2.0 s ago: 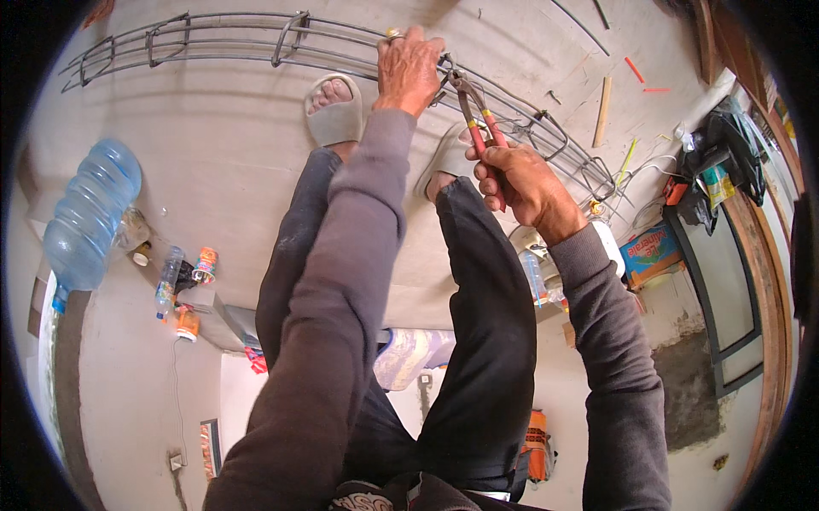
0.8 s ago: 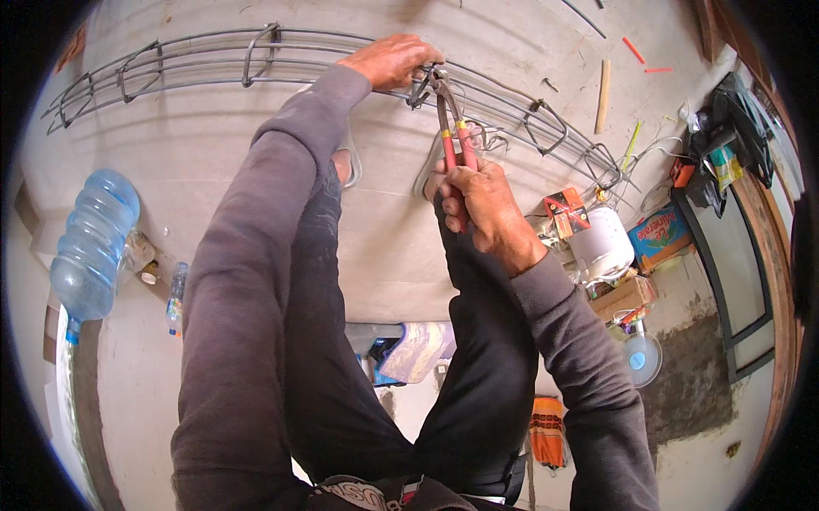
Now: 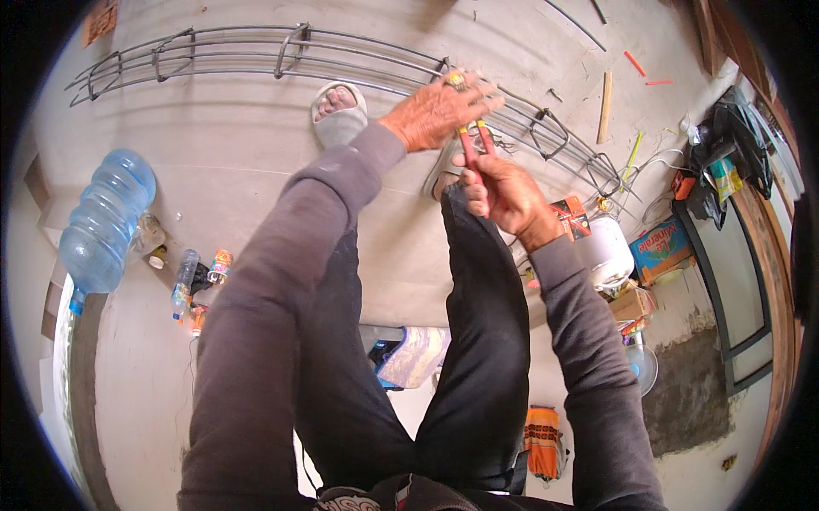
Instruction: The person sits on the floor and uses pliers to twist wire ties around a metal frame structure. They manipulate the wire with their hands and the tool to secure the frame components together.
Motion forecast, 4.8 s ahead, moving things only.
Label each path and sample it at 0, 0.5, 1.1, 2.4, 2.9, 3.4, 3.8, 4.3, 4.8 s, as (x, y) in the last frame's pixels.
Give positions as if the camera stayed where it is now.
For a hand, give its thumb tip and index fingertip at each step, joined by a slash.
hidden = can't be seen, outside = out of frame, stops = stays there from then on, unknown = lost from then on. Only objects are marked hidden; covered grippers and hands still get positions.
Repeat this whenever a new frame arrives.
red-handled pliers: (472, 128) (509, 122) (527, 115) (500, 95) (514, 131) (515, 111) (526, 119) (525, 112) (525, 155)
left hand: (459, 119)/(503, 99) (508, 120)/(508, 118) (526, 128)/(523, 86) (550, 106)/(546, 50) (512, 117)/(519, 96) (514, 106)/(520, 95) (516, 133)/(523, 84) (523, 109)/(521, 94) (513, 73)/(513, 39)
right hand: (477, 156)/(461, 160) (521, 142)/(526, 150) (535, 139)/(540, 151) (546, 119)/(548, 122) (524, 140)/(518, 156) (532, 122)/(539, 115) (535, 139)/(526, 152) (544, 126)/(548, 111) (527, 151)/(517, 157)

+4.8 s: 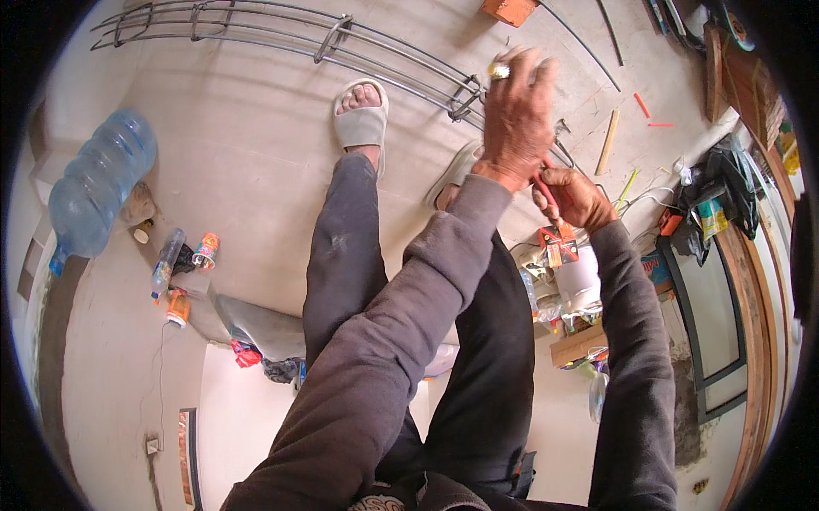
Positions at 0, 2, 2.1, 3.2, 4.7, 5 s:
red-handled pliers: (537, 176) (534, 130) (535, 131) (519, 144) (523, 146) (530, 142)
piece of thin tie wire: (561, 129) (541, 133) (543, 131) (556, 121) (538, 150) (544, 133)
left hand: (544, 102)/(551, 71) (512, 97)/(516, 108) (513, 97)/(516, 108) (514, 100)/(516, 105) (516, 102)/(519, 113) (511, 98)/(518, 107)
right hand: (541, 173)/(530, 177) (568, 154)/(566, 148) (568, 155)/(566, 149) (547, 192)/(529, 188) (535, 172)/(523, 186) (544, 175)/(556, 164)

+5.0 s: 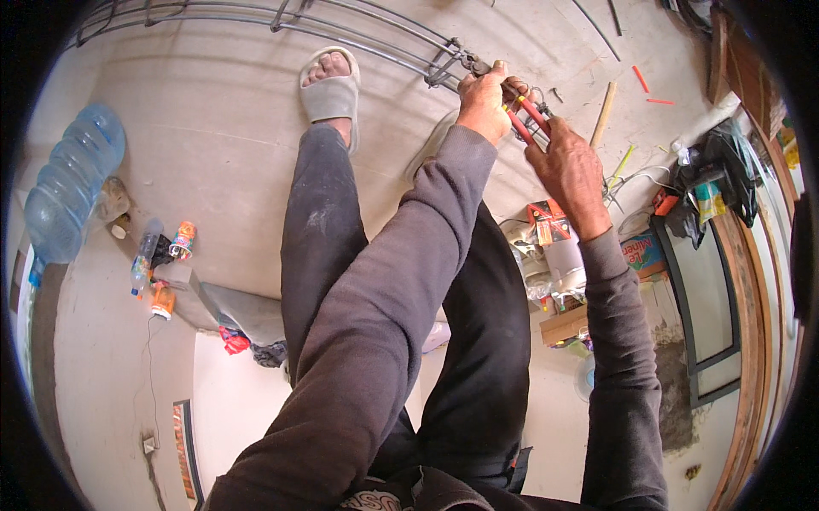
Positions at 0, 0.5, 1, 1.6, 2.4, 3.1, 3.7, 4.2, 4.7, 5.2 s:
red-handled pliers: (518, 110) (520, 105) (514, 112) (505, 113) (504, 113) (496, 115) (500, 114) (510, 103) stops
piece of thin tie wire: (535, 100) (525, 127) hidden hidden hidden (477, 138) (482, 136) (506, 132) stops
left hand: (496, 61)/(505, 72) (507, 61)/(509, 73) (502, 63)/(501, 74) (488, 67)/(495, 76) (500, 68)/(503, 79) (492, 64)/(488, 77) (481, 70)/(482, 79) (486, 64)/(484, 73) stops
right hand: (535, 146)/(549, 135) (544, 136)/(539, 124) (523, 153)/(535, 142) (522, 156)/(526, 148) (522, 151)/(504, 153) (508, 158)/(490, 164) (538, 145)/(531, 134) (557, 134)/(545, 116) (536, 125)/(548, 107) (538, 129)/(543, 115)

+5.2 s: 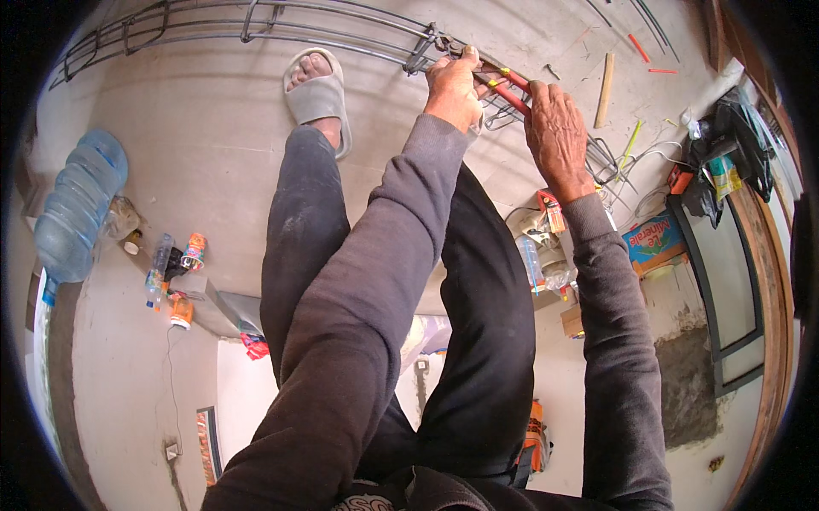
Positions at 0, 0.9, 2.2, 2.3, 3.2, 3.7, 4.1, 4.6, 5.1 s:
red-handled pliers: (500, 80) (479, 97) (483, 102) (485, 98) (467, 114) (456, 106) (468, 105) (465, 101) (463, 107)
piece of thin tie wire: (499, 112) hidden hidden hidden hidden (472, 72) stops
left hand: (473, 46)/(469, 54) (481, 42)/(491, 55) (489, 60)/(476, 72) (496, 53)/(485, 63) (415, 46)/(411, 43) (409, 40)/(412, 39) (405, 40)/(411, 41) (405, 43)/(411, 40) (409, 48)/(407, 42)
right hand: (532, 108)/(535, 92) (494, 134)/(471, 139) (475, 143)/(480, 131) (500, 125)/(477, 142) (458, 164)/(443, 135) (454, 160)/(451, 151) (471, 153)/(473, 137) (485, 144)/(482, 117) (467, 155)/(467, 136)

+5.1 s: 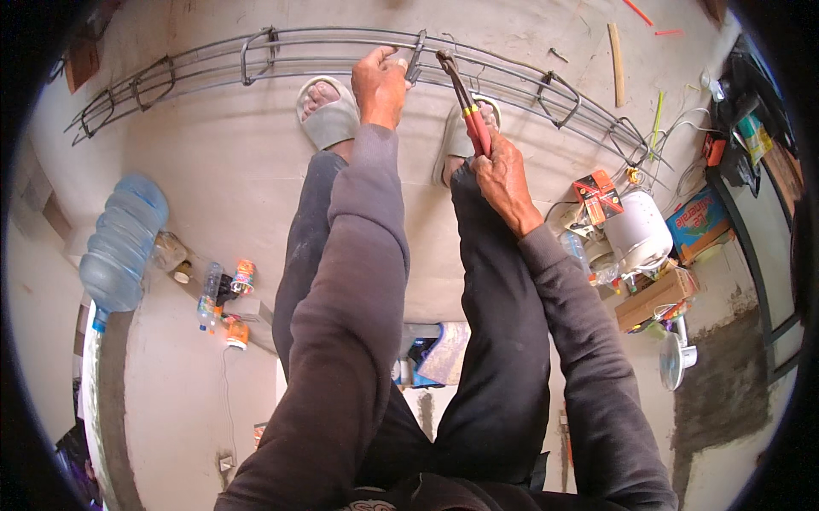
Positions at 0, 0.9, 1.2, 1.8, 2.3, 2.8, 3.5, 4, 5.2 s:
red-handled pliers: (470, 110) (472, 94) (470, 106) (419, 118) (401, 138) (383, 175) (374, 149) hidden (372, 275)
piece of thin tie wire: (471, 70) (471, 70) (471, 70) (471, 70) (471, 70) (471, 70) (473, 86) (465, 86) (479, 294)
left hand: (404, 61)/(401, 55) (409, 67)/(410, 64) (387, 66)/(389, 59) (309, 117)/(317, 103) (345, 153)/(352, 143) (372, 129)/(382, 134) (381, 109)/(394, 114) unknown
right hand: (482, 157)/(480, 138) (480, 146)/(480, 133) (490, 154)/(487, 140) (428, 159)/(427, 162) (423, 182)/(425, 184) (452, 177)/(442, 162) (481, 86)/(477, 78) (471, 90)/(469, 85) (514, 251)/(514, 247)

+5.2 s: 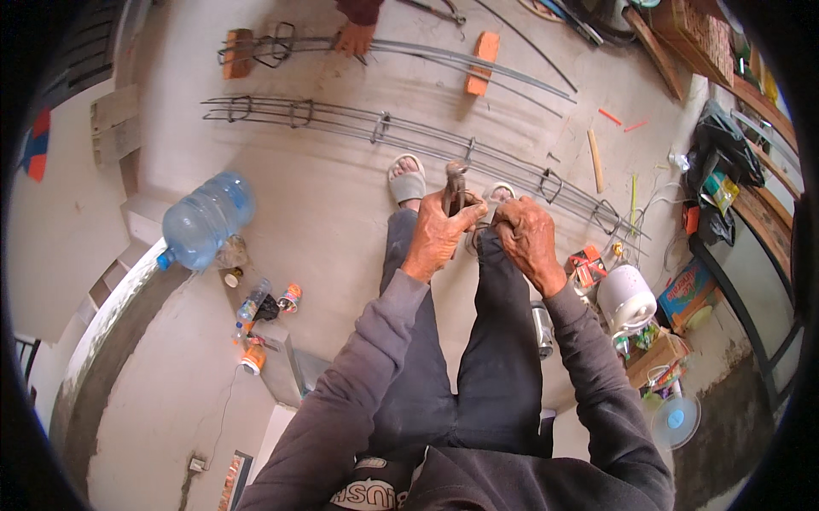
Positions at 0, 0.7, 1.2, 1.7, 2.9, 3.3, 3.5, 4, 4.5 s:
red-handled pliers: (454, 204) outside outside outside (285, 305) (352, 224) (362, 213) (382, 185) (382, 181)
piece of thin tie wire: (489, 215) (490, 277) (497, 283) (431, 295) (453, 243) (475, 185) (455, 194) (458, 175) (444, 191)
left hand: (487, 206)/(483, 205) (436, 243)/(431, 231) (473, 296)/(463, 264) (389, 321)/(397, 291) (304, 219)/(314, 217) (357, 190)/(359, 191) (365, 187)/(366, 187) (388, 172)/(382, 174) (377, 125)/(384, 114)
right hand: (505, 222)/(505, 221) (534, 276)/(515, 271) (520, 293)/(508, 283) (479, 307)/(460, 299) (473, 247)/(459, 228) (463, 212)/(459, 192) (445, 216)/(440, 201) (452, 203)/(444, 185) (446, 143)/(436, 129)

